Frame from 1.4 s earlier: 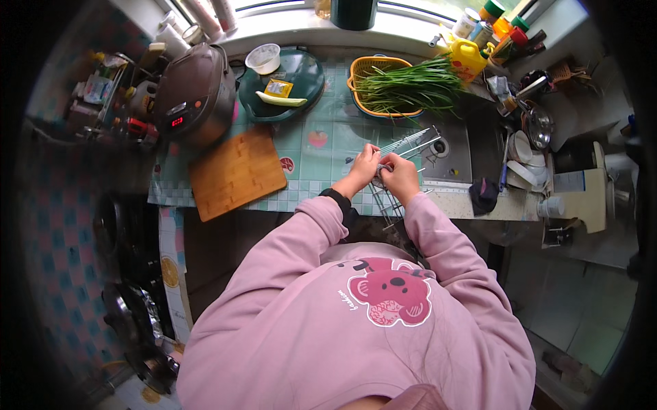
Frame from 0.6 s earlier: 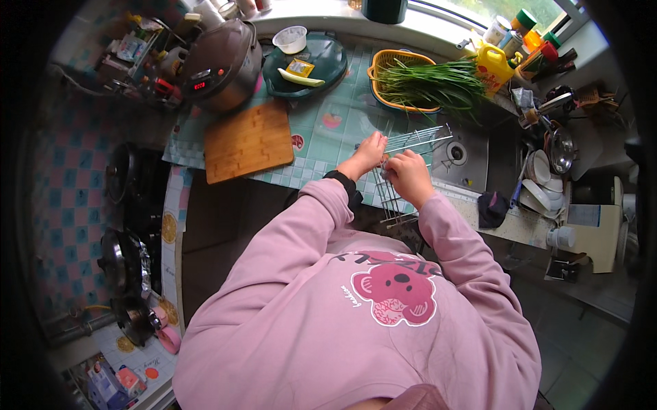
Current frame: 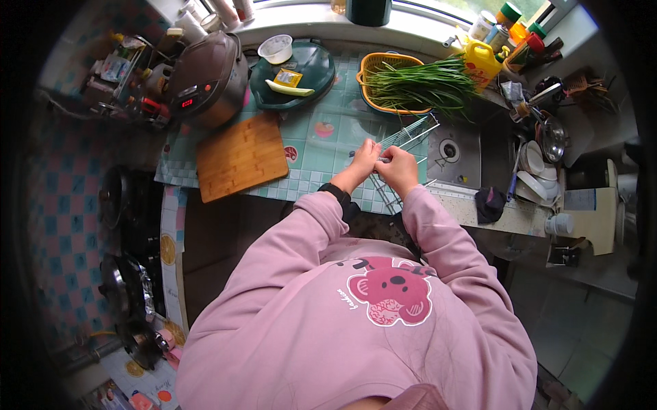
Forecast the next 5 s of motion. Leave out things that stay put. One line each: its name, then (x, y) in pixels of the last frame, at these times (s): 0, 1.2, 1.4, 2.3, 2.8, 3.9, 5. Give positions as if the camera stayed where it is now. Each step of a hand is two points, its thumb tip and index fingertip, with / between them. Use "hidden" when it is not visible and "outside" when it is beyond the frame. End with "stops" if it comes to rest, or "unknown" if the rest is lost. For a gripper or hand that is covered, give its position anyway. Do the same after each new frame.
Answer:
small gray scrubbing cloth: (383, 159) (384, 162) (384, 168) (382, 157) (398, 169) (384, 163) (399, 179)
right hand: (379, 162)/(384, 158) (384, 164)/(385, 161) (387, 172)/(389, 167) (387, 160)/(387, 154) (398, 167)/(397, 163) (382, 165)/(387, 160) (399, 181)/(401, 176)

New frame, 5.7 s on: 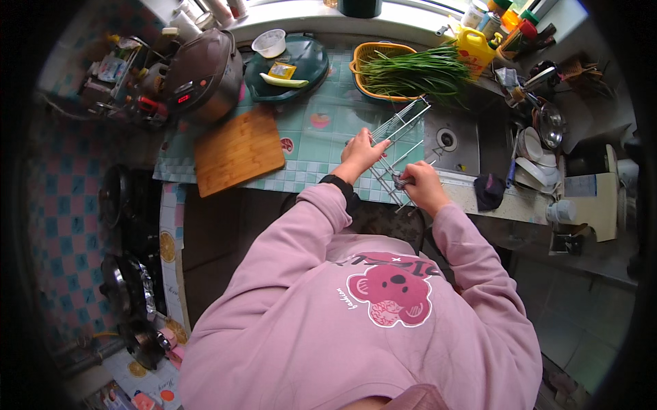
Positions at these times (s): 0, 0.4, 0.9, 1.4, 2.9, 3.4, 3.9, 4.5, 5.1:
small gray scrubbing cloth: (401, 180) (391, 169) (391, 167) (425, 181) (411, 193) (412, 192) (403, 184) (404, 184) (409, 188)
right hand: (407, 184)/(404, 179) (400, 170)/(395, 167) (398, 169)/(395, 164) (432, 183)/(429, 177) (416, 195)/(412, 192) (419, 195)/(416, 190) (409, 187)/(406, 184) stops

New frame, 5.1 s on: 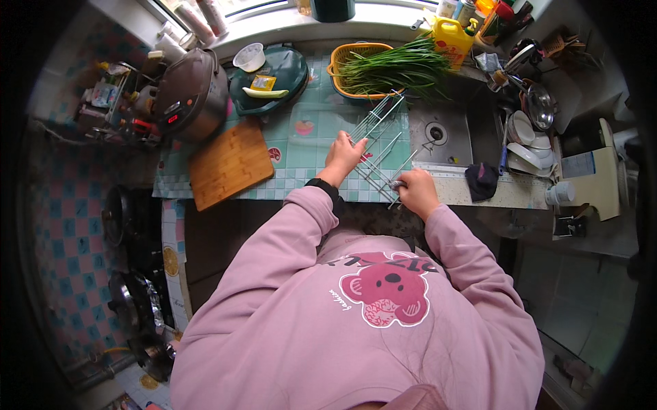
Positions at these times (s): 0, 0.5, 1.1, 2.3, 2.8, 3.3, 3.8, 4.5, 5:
small gray scrubbing cloth: (396, 184) (403, 194) (411, 190) (407, 195) (402, 198) (404, 196) (402, 194) (390, 180) (389, 180)
left hand: (366, 140)/(348, 139) (366, 141)/(348, 139) (364, 139)/(345, 137) (367, 140)/(348, 139) (370, 144)/(359, 128) (372, 144)/(377, 128) stops
right hand: (400, 186)/(398, 183) (406, 194)/(404, 190) (421, 193)/(418, 187) (412, 198)/(412, 190) (409, 201)/(408, 198) (408, 201)/(408, 195) (407, 199)/(408, 195) (398, 185)/(398, 181) (394, 182)/(393, 179)

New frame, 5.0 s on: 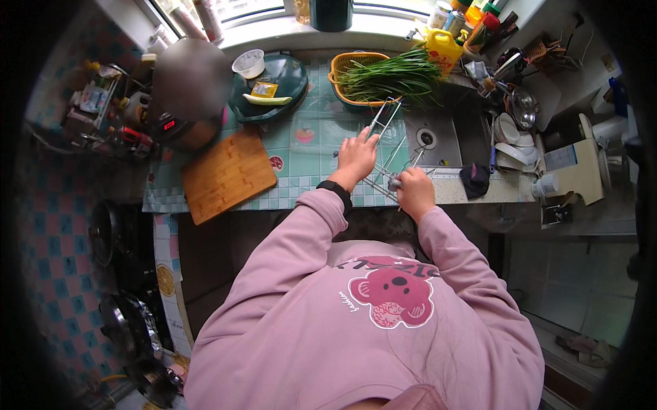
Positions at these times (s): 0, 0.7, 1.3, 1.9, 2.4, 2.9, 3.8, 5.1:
small gray scrubbing cloth: (395, 183) (393, 183) (383, 178) (411, 172) (376, 174) (371, 167) (383, 173) (375, 173)
left hand: (374, 150)/(376, 137) (376, 153)/(378, 139) (376, 152)/(378, 139) (378, 151)/(379, 143) (370, 166)/(371, 155) (369, 152)/(366, 156) (371, 153)/(367, 159) (376, 160)/(368, 168)
right hand: (399, 185)/(399, 183) (400, 187)/(399, 184) (390, 182)/(392, 181) (413, 175)/(415, 169) (380, 175)/(382, 172) (374, 169)/(377, 166) (385, 175)/(386, 172) (382, 172)/(379, 170)

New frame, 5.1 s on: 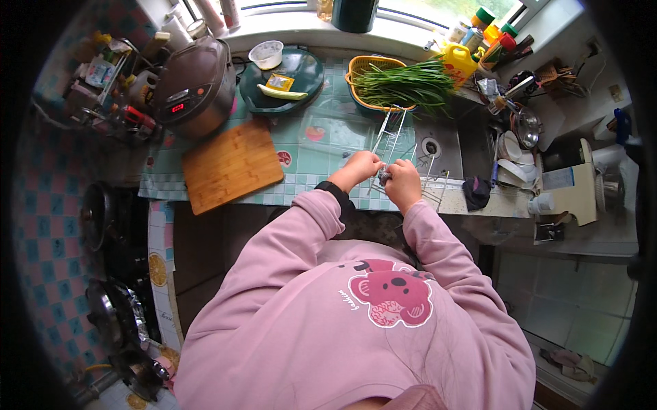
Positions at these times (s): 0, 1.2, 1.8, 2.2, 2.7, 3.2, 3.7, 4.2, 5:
metal wire rack: (398, 162) (383, 156) (391, 149) stops
small gray scrubbing cloth: (384, 177) (392, 193) (430, 166) (408, 174) (410, 175) (410, 176) (419, 172) (410, 178) (416, 174)
left hand: (384, 165)/(375, 172) (375, 187)/(367, 190) (394, 184)/(405, 155) (392, 191)/(411, 152) (392, 178)/(408, 153) stops
right hand: (391, 177)/(388, 175) (399, 188)/(397, 186) (426, 164)/(430, 161) (406, 174)/(411, 171) (411, 177)/(414, 172) (412, 176)/(414, 170) (421, 176)/(418, 169) (412, 179)/(411, 172) (414, 175)/(414, 171)

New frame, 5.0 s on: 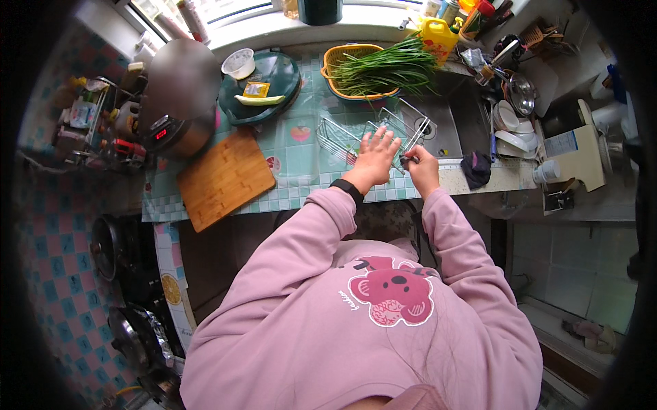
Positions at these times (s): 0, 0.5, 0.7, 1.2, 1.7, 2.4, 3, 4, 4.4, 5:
small gray scrubbing cloth: (409, 160) (402, 164) (406, 159) (409, 155) (410, 154) (402, 150) (391, 163) (382, 168) (423, 134) (412, 146)
left hand: (383, 167)/(397, 140) (384, 169)/(397, 140) (383, 169)/(397, 140) (383, 170)/(397, 141) (383, 166)/(397, 141) (385, 178)/(393, 131) (373, 182)/(395, 133) (369, 172)/(394, 134) (370, 179)/(392, 137) (373, 186)/(391, 139)
right hand: (407, 161)/(406, 157) (405, 164)/(404, 160) (404, 160)/(406, 154) (405, 156)/(408, 150) (403, 158)/(407, 151) (398, 153)/(400, 150) (391, 168)/(392, 163) (386, 169)/(387, 166) (419, 136)/(423, 134) (409, 145)/(415, 143)

